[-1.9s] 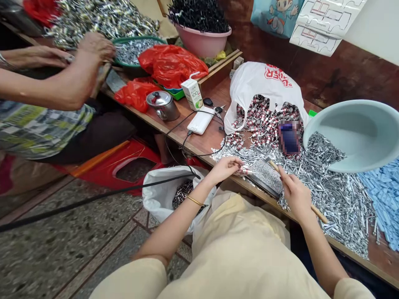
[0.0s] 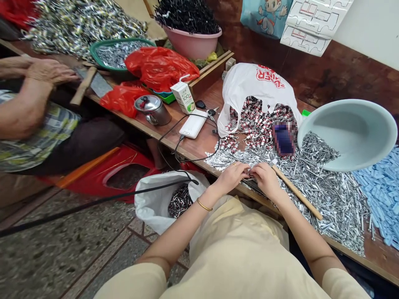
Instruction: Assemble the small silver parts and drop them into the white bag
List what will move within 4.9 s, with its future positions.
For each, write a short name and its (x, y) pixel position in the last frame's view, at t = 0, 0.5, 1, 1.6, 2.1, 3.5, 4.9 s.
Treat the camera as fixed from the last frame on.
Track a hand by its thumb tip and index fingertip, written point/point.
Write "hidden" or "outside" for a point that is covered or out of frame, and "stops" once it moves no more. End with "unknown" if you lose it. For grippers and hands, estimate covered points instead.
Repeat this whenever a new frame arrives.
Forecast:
red-and-white patterned metal piece: (249, 173) (250, 177) (250, 180) (253, 184) (246, 181) (238, 180) (240, 179)
left hand: (248, 175)/(250, 171) (247, 174)/(249, 176) (247, 177)/(248, 179) (250, 183)/(253, 186) (243, 179)/(242, 179) (237, 175)/(235, 176) (235, 173)/(235, 174)
right hand: (254, 172)/(248, 174) (254, 177)/(252, 173) (254, 178)/(252, 178) (255, 183)/(253, 184) (289, 171)/(285, 171) (244, 171)/(245, 170) (243, 173)/(241, 174)

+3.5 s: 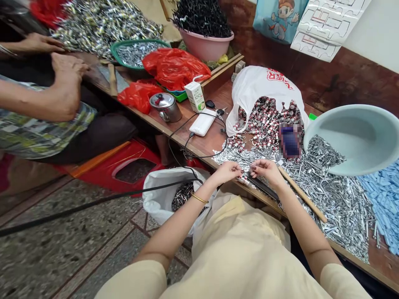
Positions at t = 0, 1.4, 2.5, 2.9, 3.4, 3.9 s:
wooden-handled hammer: (300, 192) (300, 192) (291, 194) (288, 193) stops
right hand: (251, 168)/(252, 168) (249, 171)/(247, 173) (273, 178)/(271, 177) (264, 181)/(259, 173) (262, 180)/(255, 171) (262, 179)/(256, 170)

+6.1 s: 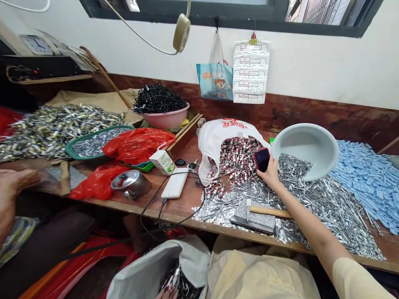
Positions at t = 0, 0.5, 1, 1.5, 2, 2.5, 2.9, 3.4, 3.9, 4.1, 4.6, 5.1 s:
smartphone in red case: (262, 159) (260, 155) (261, 162) (264, 168) (264, 168) (264, 168) (264, 168) (264, 168) (263, 169) (262, 165) stops
right hand: (257, 169)/(270, 153) (255, 162)/(268, 151) (258, 161)/(266, 153) (276, 215)/(271, 215) (273, 220)/(267, 215) (279, 187)/(274, 176) (275, 185)/(268, 176) (274, 185)/(267, 177) (272, 174)/(275, 163) (259, 175)/(268, 161) (267, 177)/(271, 157) (256, 175)/(267, 159)

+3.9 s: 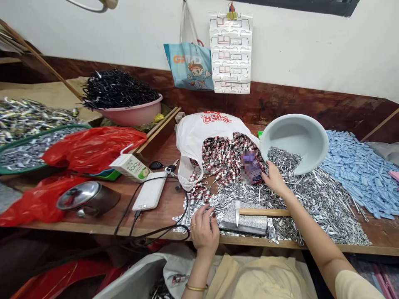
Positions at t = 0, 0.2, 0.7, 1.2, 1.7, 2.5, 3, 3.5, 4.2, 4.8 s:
smartphone in red case: (252, 168) (251, 163) (251, 164) (248, 162) (254, 156) (284, 173) (310, 211) (347, 225) stops
left hand: (211, 216)/(215, 208) (211, 216)/(215, 208) (212, 217)/(215, 209) (212, 217)/(215, 209) (212, 215)/(215, 209) (213, 213)/(216, 208) (215, 211)/(217, 206) (227, 215)/(226, 204) (302, 239)/(306, 220) (305, 226)/(307, 212)
right hand: (262, 172)/(264, 160) (248, 174)/(258, 158) (257, 175)/(260, 153) (245, 174)/(256, 156) (254, 169)/(264, 147) (296, 172)/(274, 163) (315, 200)/(292, 203) (350, 216)/(360, 220) (300, 185)/(298, 180) (308, 181)/(306, 178)

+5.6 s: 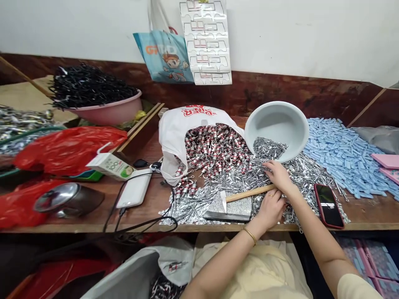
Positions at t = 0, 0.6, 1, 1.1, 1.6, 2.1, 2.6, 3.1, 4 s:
red-and-white patterned metal piece: hidden (224, 150) (219, 156) (217, 160) (211, 177) (216, 197) (229, 205) (230, 209) (228, 219)
small silver lever: hidden hidden hidden hidden hidden (248, 179) (233, 205) hidden hidden
left hand: (287, 206)/(288, 203) (230, 156)/(231, 153) (225, 160)/(222, 150) (223, 162)/(219, 152) (209, 175)/(208, 167) (214, 199)/(217, 195) (226, 209)/(231, 205) (225, 210)/(230, 206) (225, 217)/(230, 215)
right hand: (265, 172)/(260, 167) (264, 174)/(260, 174) (267, 171)/(262, 171) (266, 172)/(261, 172) (233, 194)/(232, 193) (250, 179)/(247, 182) (236, 203)/(231, 206) (238, 207)/(231, 210) (238, 213)/(227, 218)

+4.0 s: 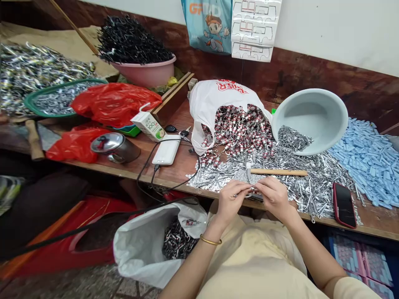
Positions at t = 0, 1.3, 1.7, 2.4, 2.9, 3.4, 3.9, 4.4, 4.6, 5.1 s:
red-and-white patterned metal piece: (252, 190) (245, 198) (229, 200) (225, 192) stops
small silver pin: hidden hidden hidden (229, 160) (238, 175) (226, 185) hidden hidden hidden hidden
left hand: (249, 188)/(254, 187) (240, 200)/(242, 201) (224, 196)/(224, 197) (226, 188)/(224, 189) stops
right hand: (262, 187)/(252, 189) (248, 198)/(246, 198) (236, 180)/(234, 182) (232, 162)/(228, 163) (238, 178)/(238, 175) (229, 185)/(227, 186) (230, 184)/(227, 187) (229, 185)/(226, 187) (229, 184)/(227, 187) (234, 181)/(232, 181)

